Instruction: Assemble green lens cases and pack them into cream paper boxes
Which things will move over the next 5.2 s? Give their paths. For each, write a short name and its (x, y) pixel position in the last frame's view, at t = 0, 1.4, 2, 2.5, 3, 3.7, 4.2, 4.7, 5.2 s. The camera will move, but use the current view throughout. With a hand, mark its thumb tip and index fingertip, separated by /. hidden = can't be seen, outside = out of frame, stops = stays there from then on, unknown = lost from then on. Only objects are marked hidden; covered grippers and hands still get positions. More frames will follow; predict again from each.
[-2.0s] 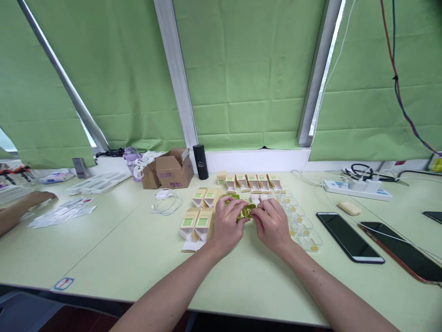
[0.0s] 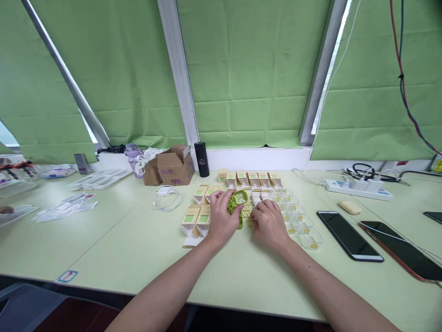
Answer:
green lens case lid: (238, 199) (233, 194) (237, 197) hidden hidden hidden hidden (224, 223) (224, 223)
left hand: (240, 204)/(236, 190) (229, 192)/(229, 199) (240, 203)/(240, 209) (232, 238)/(232, 246) (233, 238)/(232, 246) (232, 238)/(233, 246) (226, 217)/(229, 216) (219, 180)/(217, 170) (223, 181)/(221, 167)

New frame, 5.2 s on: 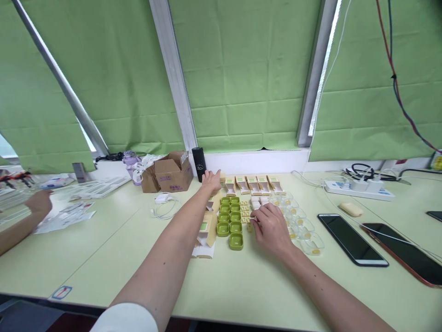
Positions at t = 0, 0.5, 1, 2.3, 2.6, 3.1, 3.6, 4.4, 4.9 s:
cream paper box with green label: (222, 182) (222, 180) (219, 171) (261, 238) (260, 239) (258, 239) (259, 239) (264, 236) (257, 225)
left hand: (222, 186)/(220, 172) (222, 185)/(218, 177) (218, 172)/(214, 165) (253, 238)/(255, 221) (248, 234)/(254, 221) (244, 230)/(250, 219) (244, 239)/(251, 215) (264, 250)/(256, 227) (250, 229)/(251, 215)
right hand: (255, 219)/(252, 221) (254, 218)/(252, 220) (259, 213)/(256, 214) (273, 240)/(258, 213) (276, 240)/(259, 214) (275, 230)/(262, 212) (276, 225)/(264, 210) (276, 219)/(267, 206) (267, 228)/(267, 209)

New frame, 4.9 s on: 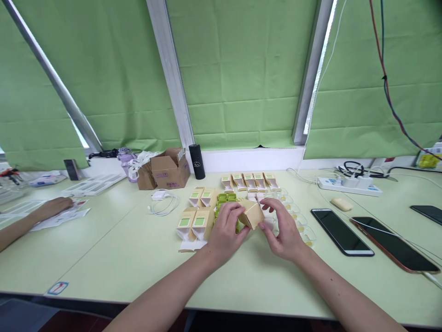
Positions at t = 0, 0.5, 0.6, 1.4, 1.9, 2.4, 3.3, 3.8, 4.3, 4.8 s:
cream paper box with green label: (252, 217) (250, 215) (250, 215) (250, 215) (250, 215) (251, 215) (250, 212) (249, 213) (245, 212) (242, 214)
right hand: (261, 223)/(262, 204) (259, 226)/(258, 205) (258, 226)/(257, 206) (259, 228)/(258, 205) (254, 225)/(259, 205) (255, 223)/(260, 204) (272, 208)/(277, 197) (275, 215)/(260, 205) (264, 220)/(257, 221) (257, 223)/(251, 218)

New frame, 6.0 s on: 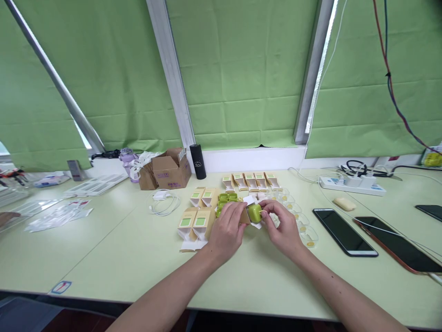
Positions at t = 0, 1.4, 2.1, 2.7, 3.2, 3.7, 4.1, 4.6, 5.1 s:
cream paper box with green label: (244, 213) (236, 199) (232, 199) (231, 198) (234, 199) (235, 193) (241, 191) stops
clear lens case with green lid: (254, 214) (261, 239) (258, 234) (258, 239) stops
left hand: (243, 221)/(248, 202) (231, 209)/(232, 190) (232, 202)/(224, 188) (228, 200)/(227, 192) (227, 201)/(226, 192) (229, 189)/(227, 182) (231, 193)/(231, 187) (242, 206)/(237, 191) (243, 207)/(237, 193)
right hand: (263, 211)/(263, 217) (262, 234)/(268, 240) (257, 220)/(255, 224) (255, 228)/(255, 233) (259, 214)/(255, 215) (242, 197)/(239, 195) (245, 197)/(242, 195) stops

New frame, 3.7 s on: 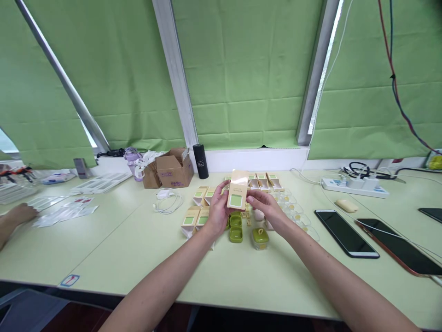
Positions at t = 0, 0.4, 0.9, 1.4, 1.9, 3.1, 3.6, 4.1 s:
left hand: (232, 189)/(229, 182) (234, 193)/(234, 187) (245, 205)/(239, 191) (245, 207)/(239, 192) (245, 206)/(239, 192) (241, 210)/(239, 194) (241, 212)/(239, 194) (239, 218)/(240, 193)

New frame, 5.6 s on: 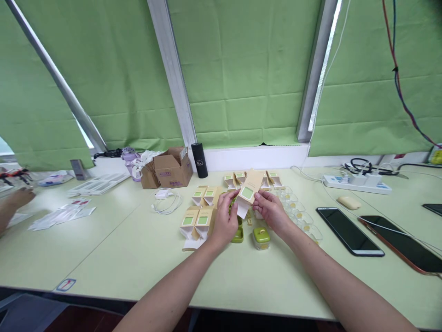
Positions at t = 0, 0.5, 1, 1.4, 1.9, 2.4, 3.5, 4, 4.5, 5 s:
cream paper box with green label: (249, 190) (246, 192) (246, 193) (245, 194) (243, 194) (243, 193) (245, 190) (260, 200) (258, 199) (228, 171)
left hand: (237, 202)/(240, 192) (236, 205)/(237, 192) (244, 209)/(238, 192) (248, 212)/(237, 191) (239, 198)/(235, 191) (238, 197)/(240, 193) (237, 197)/(235, 193) (238, 207)/(248, 204) (239, 207)/(248, 203) (219, 178)/(219, 181)
right hand: (253, 194)/(252, 194) (250, 197)/(250, 196) (252, 195)/(252, 197) (251, 193)/(251, 194) (247, 201)/(247, 193) (249, 198)/(248, 195) (250, 196)/(251, 192) (264, 183)/(254, 189) (256, 193)/(253, 194) (249, 196)/(250, 196)

